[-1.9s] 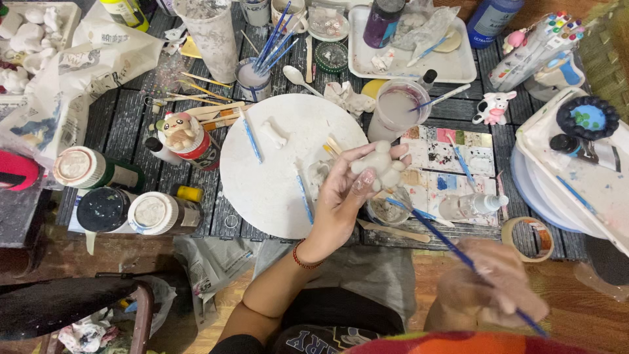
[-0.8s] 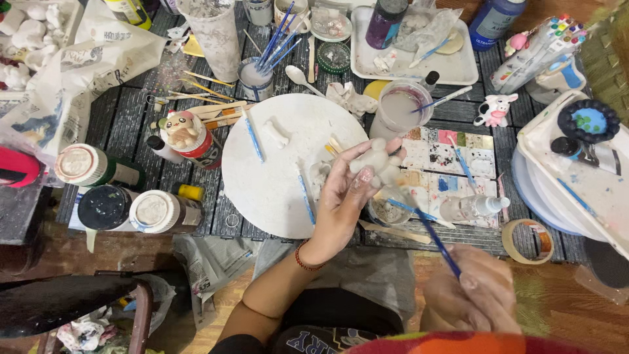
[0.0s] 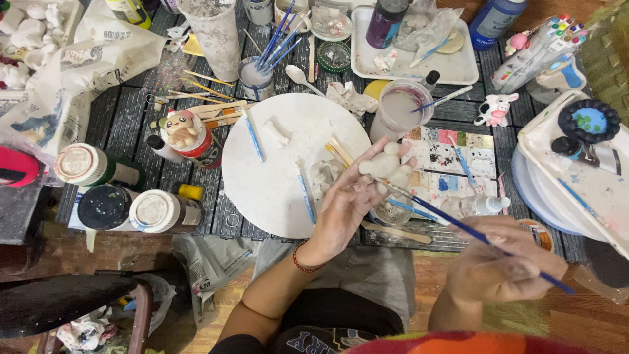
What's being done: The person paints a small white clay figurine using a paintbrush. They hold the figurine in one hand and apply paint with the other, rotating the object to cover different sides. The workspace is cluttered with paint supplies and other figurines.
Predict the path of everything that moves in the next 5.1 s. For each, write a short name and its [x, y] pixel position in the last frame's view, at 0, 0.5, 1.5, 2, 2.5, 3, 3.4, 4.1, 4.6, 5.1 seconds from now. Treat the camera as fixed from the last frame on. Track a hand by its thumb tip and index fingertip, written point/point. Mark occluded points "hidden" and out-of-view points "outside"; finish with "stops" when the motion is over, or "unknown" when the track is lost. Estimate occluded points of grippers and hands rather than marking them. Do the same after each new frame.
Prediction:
white clay bear figurine: [386, 166] [389, 168] [401, 176] [399, 177] [398, 176] [393, 171] [394, 171] [396, 173] [398, 175] [404, 171]
long dark blue paintbrush: [472, 233] [511, 231] [510, 220] [496, 254] [514, 238] [438, 249] [425, 255] [479, 242] [466, 242] [517, 204]
left hand: [360, 182]/[381, 142] [361, 191]/[385, 146] [392, 214]/[400, 147] [391, 210]/[399, 143] [398, 207]/[400, 145] [398, 200]/[392, 141] [398, 200]/[393, 142] [399, 200]/[395, 144] [399, 205]/[399, 145] [405, 200]/[406, 142]
right hand: [524, 263]/[513, 243] [568, 264]/[558, 243] [584, 241]/[561, 223] [553, 287]/[548, 260] [568, 268]/[556, 248] [443, 278]/[451, 265] [446, 287]/[445, 268] [490, 273]/[494, 257] [490, 264]/[490, 241] [574, 224]/[547, 212]

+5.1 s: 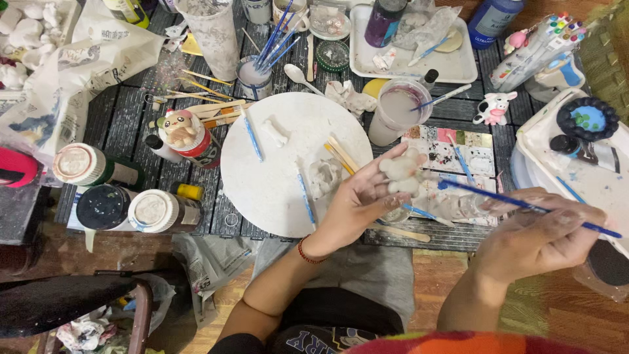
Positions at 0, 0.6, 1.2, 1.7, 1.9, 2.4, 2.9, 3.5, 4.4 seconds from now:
white clay bear figurine: [402, 170] [407, 109] [390, 152] [390, 154] [392, 158] [391, 164] [384, 157] [382, 156] [394, 174]
long dark blue paintbrush: [516, 203] [523, 134] [519, 191] [512, 228] [521, 212] [530, 211] [413, 262] [413, 257] [504, 212]
left hand: [403, 199]/[405, 141] [419, 136]/[402, 78] [399, 181]/[396, 123] [397, 187]/[399, 123] [397, 193]/[400, 128] [397, 194]/[400, 133] [393, 190]/[382, 122] [386, 185]/[380, 121] [397, 205]/[409, 151]
right hand: [573, 222]/[546, 211] [563, 125]/[548, 126] [526, 191]/[517, 177] [522, 222]/[512, 207] [528, 208]/[519, 196] [538, 213]/[530, 197] [401, 261]/[407, 241] [404, 253]/[409, 232] [526, 219]/[506, 206]

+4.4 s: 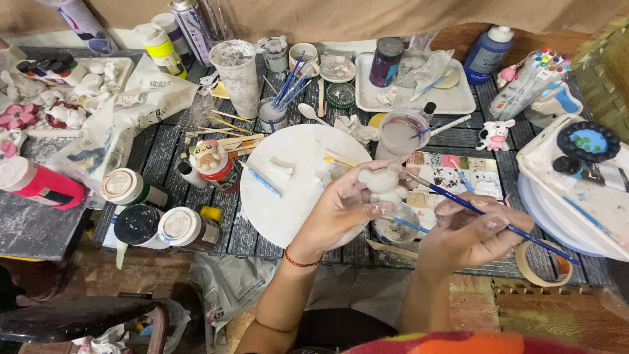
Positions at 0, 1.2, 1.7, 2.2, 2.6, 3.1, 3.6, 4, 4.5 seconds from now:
white clay bear figurine: [382, 183] [381, 183] [380, 182] [380, 167] [376, 168] [381, 174] [380, 170] stops
long dark blue paintbrush: [486, 216] [488, 241] [498, 236] [406, 245] [416, 243] [446, 229] [419, 252] [404, 253] [446, 246]
left hand: [386, 210]/[395, 163] [380, 208]/[390, 164] [382, 209]/[393, 162] [388, 193]/[380, 142] [382, 193]/[378, 141] [389, 195]/[388, 148] [385, 195]/[383, 145] [386, 195]/[382, 146] [385, 193]/[376, 139]
right hand: [502, 219]/[488, 212] [492, 246]/[485, 224] [510, 237]/[502, 220] [400, 245]/[402, 226] [407, 239]/[401, 227] [446, 226]/[440, 220] [410, 244]/[411, 229] [398, 250]/[398, 235] [449, 246]/[445, 227]

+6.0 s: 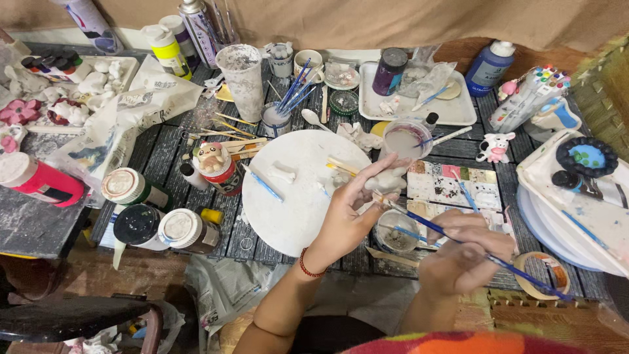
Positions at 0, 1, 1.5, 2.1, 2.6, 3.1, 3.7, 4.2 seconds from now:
white clay bear figurine: [386, 182] [377, 181] [377, 183] [372, 183] [375, 183] [379, 176] stops
long dark blue paintbrush: [472, 248] [479, 245] [491, 253] [457, 253] [454, 254] [492, 246] [485, 231] [486, 249]
left hand: [386, 203]/[394, 157] [377, 193]/[379, 146] [376, 196]/[377, 146] [376, 188]/[358, 144] [378, 192]/[349, 138] [390, 192]/[373, 137] [386, 194]/[377, 142] [363, 181]/[380, 148]
right hand: [476, 248]/[472, 231] [493, 249]/[477, 235] [504, 255]/[492, 240] [469, 257]/[468, 239] [463, 257]/[461, 237] [514, 253]/[504, 239] [499, 231]/[493, 225] [503, 256]/[498, 242]

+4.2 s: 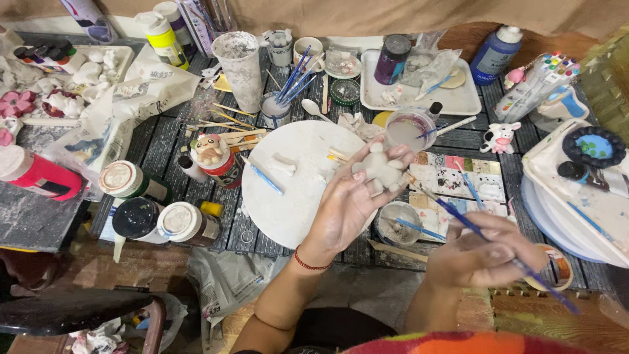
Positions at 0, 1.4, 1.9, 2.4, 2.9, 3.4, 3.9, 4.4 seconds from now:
long dark blue paintbrush: [488, 241] [458, 255] [464, 252] [424, 260] [434, 262] [435, 256] [420, 268] [444, 275]
left hand: [363, 172]/[381, 138] [347, 180]/[378, 139] [350, 180]/[378, 139] [343, 175]/[370, 137] [327, 169]/[364, 133] [322, 171]/[368, 137] [319, 172]/[362, 136] [319, 171]/[361, 137]
right hand: [506, 248]/[501, 233] [459, 263]/[463, 241] [466, 253]/[456, 231] [420, 257]/[422, 245] [423, 260]/[421, 246] [425, 253]/[423, 241] [417, 267]/[416, 250] [447, 254]/[457, 258]

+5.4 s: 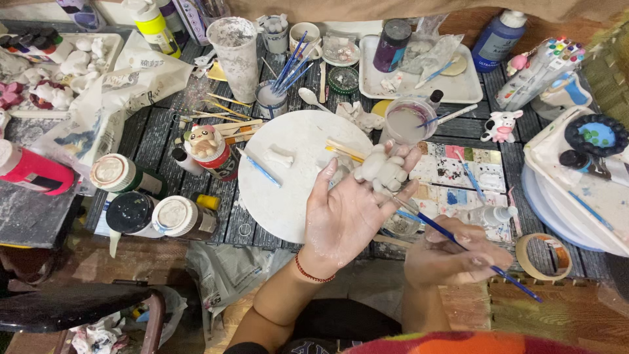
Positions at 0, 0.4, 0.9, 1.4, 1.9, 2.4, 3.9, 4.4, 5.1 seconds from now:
white clay bear figurine: [381, 170] [381, 170] [387, 173] [378, 166] [388, 170] [392, 175] [331, 165] [342, 166] [358, 178]
long dark blue paintbrush: [460, 246] [474, 251] [454, 252] [473, 254] [481, 191] [472, 190] [501, 174] [450, 129] [451, 232]
left hand: [333, 156]/[390, 143] [329, 156]/[393, 143] [336, 156]/[398, 146] [327, 154]/[387, 139] [338, 163]/[387, 135] [348, 164]/[398, 141] [294, 146]/[332, 110] [307, 143]/[339, 108] [319, 149]/[374, 117]
right hand: [485, 257]/[471, 243] [472, 244]/[488, 254] [475, 258]/[467, 243] [491, 267]/[463, 242] [390, 208]/[446, 210] [408, 193]/[441, 176] [483, 157]/[472, 164] [434, 115]/[441, 126] [436, 225]/[450, 221]

